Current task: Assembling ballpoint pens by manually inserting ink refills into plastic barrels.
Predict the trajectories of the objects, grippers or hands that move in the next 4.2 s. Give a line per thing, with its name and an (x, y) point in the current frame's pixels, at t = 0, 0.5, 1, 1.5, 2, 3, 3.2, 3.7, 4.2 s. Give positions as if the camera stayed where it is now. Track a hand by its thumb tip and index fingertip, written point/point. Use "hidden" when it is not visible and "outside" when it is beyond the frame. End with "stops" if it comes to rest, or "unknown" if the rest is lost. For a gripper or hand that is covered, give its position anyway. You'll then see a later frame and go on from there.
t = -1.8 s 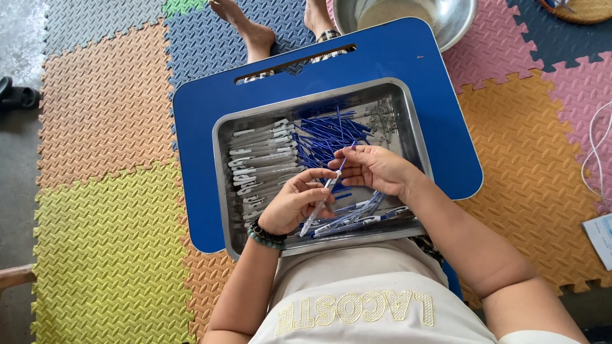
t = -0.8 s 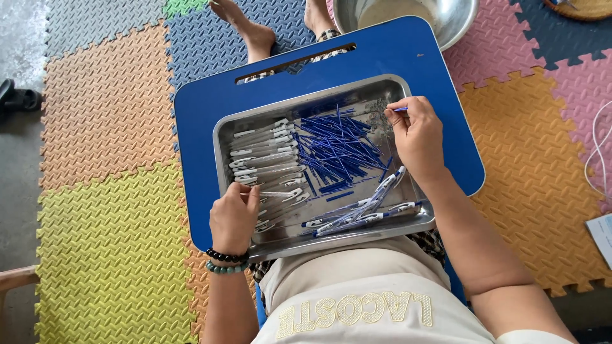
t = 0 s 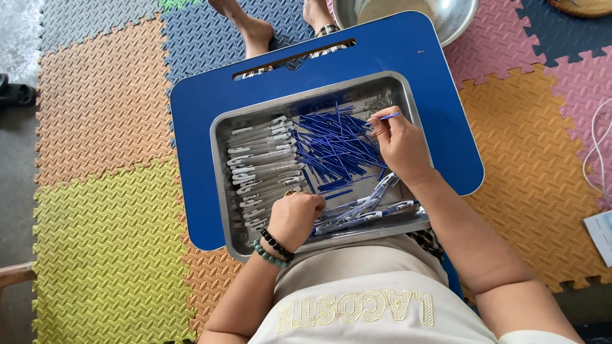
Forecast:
clear pen barrel with white clip: (344, 212) (347, 210) (344, 207) (323, 181) (314, 157) (326, 178) (328, 179) (329, 179) (336, 188)
thin blue ink refill: (382, 119) (386, 117) (394, 111) (362, 140) (371, 136) (359, 173) (359, 175) (356, 186) (347, 138)
left hand: (318, 212)/(320, 211) (319, 222)/(318, 214) (321, 216)/(321, 205) (308, 157)/(317, 148) (297, 158)/(293, 154) (328, 176)/(327, 157) (331, 177)/(330, 158) (329, 177)/(327, 157) (336, 191)/(339, 172)
right hand: (371, 122)/(373, 121) (381, 117)/(374, 122) (388, 113)/(384, 114) (339, 155)/(344, 151) (348, 145)/(351, 147) (331, 176)/(341, 174) (331, 177)/(340, 177) (333, 175)/(341, 180) (336, 157)/(342, 163)

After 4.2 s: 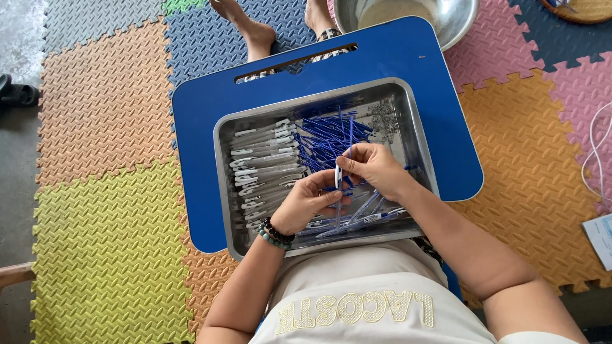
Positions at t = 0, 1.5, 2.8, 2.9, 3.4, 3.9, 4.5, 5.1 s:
clear pen barrel with white clip: (338, 189) (333, 210) (268, 192) (268, 192) hidden hidden hidden hidden
clear pen barrel with white clip: hidden hidden (336, 208) (336, 208) (336, 208) (332, 208) (325, 179) (329, 179)
thin blue ink refill: (350, 140) (348, 157) (404, 116) (406, 116) (393, 120) (375, 133) (374, 147) (367, 165)
left hand: (339, 192)/(341, 173) (334, 202)/(341, 187) (268, 197)/(274, 188) (269, 195)/(275, 185) (322, 203)/(319, 202) (322, 211)/(318, 204) (313, 162)/(317, 150) (326, 176)/(327, 152)
right hand: (339, 159)/(344, 165) (354, 143)/(343, 150) (397, 114)/(399, 114) (400, 114)/(399, 113) (390, 118)/(382, 123) (358, 138)/(357, 138) (343, 156)/(349, 152) (337, 172)/(344, 168)

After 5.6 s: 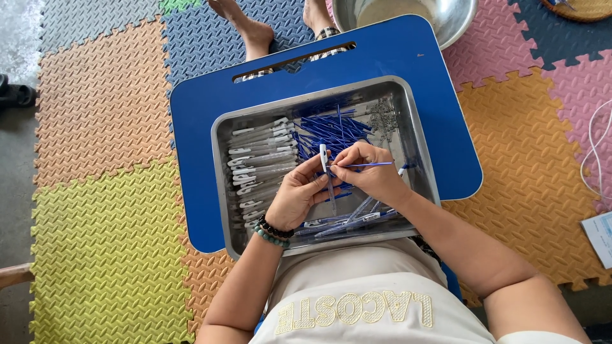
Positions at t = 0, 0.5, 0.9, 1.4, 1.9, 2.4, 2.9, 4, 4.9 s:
clear pen barrel with white clip: (328, 178) (329, 178) (324, 176) (333, 191) (326, 206) (320, 206) (315, 203) (264, 189) (265, 186)
clear pen barrel with white clip: (368, 199) (368, 199) (368, 199) (368, 199) (368, 199) (368, 199) (368, 199) (368, 199) (357, 187)
thin blue ink refill: (363, 165) (357, 174) (358, 135) (342, 152) hidden hidden hidden (405, 111) (401, 119)
thin blue ink refill: hidden hidden hidden hidden (354, 152) (350, 149) (344, 144) hidden hidden
short blue pen plunger: hidden hidden hidden hidden (378, 124) (375, 123) (393, 109) hidden hidden
left hand: (325, 177)/(326, 153) (325, 176)/(321, 153) (321, 174)/(319, 152) (329, 188)/(333, 166) (326, 201)/(334, 169) (319, 199)/(328, 161) (314, 196)/(322, 159) (263, 187)/(274, 177) (352, 196)/(361, 178)
right hand: (335, 172)/(342, 168) (332, 168)/(338, 170) (339, 155)/(350, 131) (339, 152)/(339, 155) (392, 109)/(385, 110) (391, 111)/(385, 113) (410, 100)/(408, 102) (395, 107)/(394, 109) (384, 117)/(386, 117)

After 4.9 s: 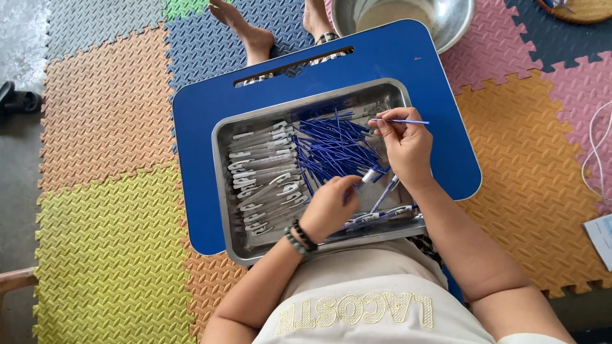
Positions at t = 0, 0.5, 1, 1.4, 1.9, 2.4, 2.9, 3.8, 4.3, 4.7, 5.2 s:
clear pen barrel with white clip: (356, 189) (324, 182) (328, 183) (328, 183) (327, 181) (329, 183) (329, 182) (333, 188) (337, 189) (314, 182) (315, 182)
thin blue ink refill: (401, 121) (360, 147) (358, 157) (357, 166) (366, 131) (362, 156) (362, 170) (340, 126) hidden hidden hidden
left hand: (353, 198)/(361, 180) (324, 178)/(329, 164) (327, 179)/(332, 165) (327, 177)/(332, 164) (324, 175)/(329, 160) (326, 177)/(331, 162) (327, 178)/(330, 162) (331, 182)/(336, 165) (337, 186)/(342, 171) (308, 168)/(310, 154) (315, 175)/(314, 153)
right hand: (383, 119)/(385, 119) (339, 159)/(347, 154) (332, 167)/(341, 164) (330, 171)/(341, 168) (346, 153)/(353, 123) (335, 167)/(347, 161) (332, 173)/(343, 173) (346, 139)/(343, 138) (345, 148)/(348, 156) (349, 150)/(350, 154) (358, 185)/(360, 185)

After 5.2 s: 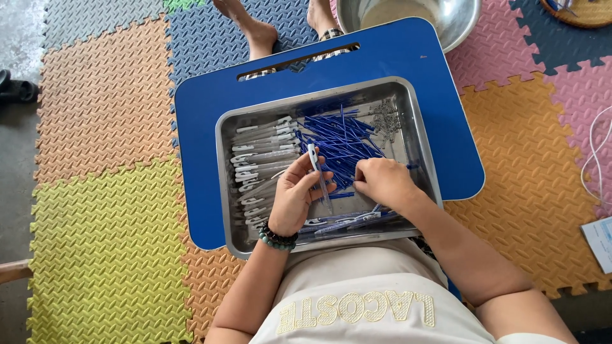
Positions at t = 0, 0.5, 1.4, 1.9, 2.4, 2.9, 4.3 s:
clear pen barrel with white clip: (320, 179) (332, 183) (333, 184) (333, 184) (329, 187) (327, 191) (321, 198)
thin blue ink refill: hidden (361, 152) (364, 177) (365, 180) (354, 199) (359, 191) hidden
left hand: (316, 171)/(315, 150) (330, 181)/(325, 149) (331, 180)/(325, 147) (330, 180)/(323, 147) (312, 163)/(319, 160) (302, 157)/(306, 151) (321, 208)/(325, 191)
right hand: (358, 182)/(361, 182) (338, 170)/(343, 162) (333, 181)/(341, 177) (333, 180)/(341, 178) (328, 187)/(335, 188) (329, 190)/(335, 188) (394, 114)/(384, 115)

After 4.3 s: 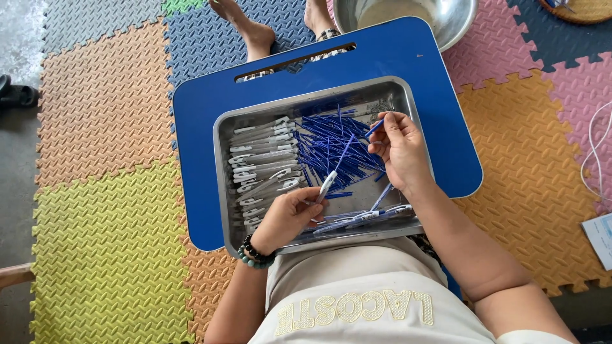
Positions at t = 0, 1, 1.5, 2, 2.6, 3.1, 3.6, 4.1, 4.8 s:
clear pen barrel with white clip: (319, 199) (275, 179) (265, 180) stops
clear pen barrel with white clip: (384, 195) (384, 195) (384, 195) (384, 195) (350, 165) (316, 183) (324, 181) stops
thin blue ink refill: hidden (384, 121) (398, 100) (406, 95) (407, 101) (364, 140) (357, 166) (359, 170) (353, 194)
short blue pen plunger: (374, 129) (381, 157) (385, 171) stops
left hand: (320, 208)/(323, 192) (273, 185)/(277, 176) (257, 182)/(267, 173) (369, 188)/(371, 181) (347, 168)/(349, 151) (322, 179)/(324, 165) (326, 183)/(326, 161) stops
right hand: (391, 114)/(381, 116) (374, 123)/(370, 127) (391, 103)/(391, 104) (399, 96)/(398, 95) (390, 102)/(394, 102) (342, 147)/(348, 147) (332, 173)/(343, 171) (334, 178)/(340, 173) (331, 183)/(334, 184)

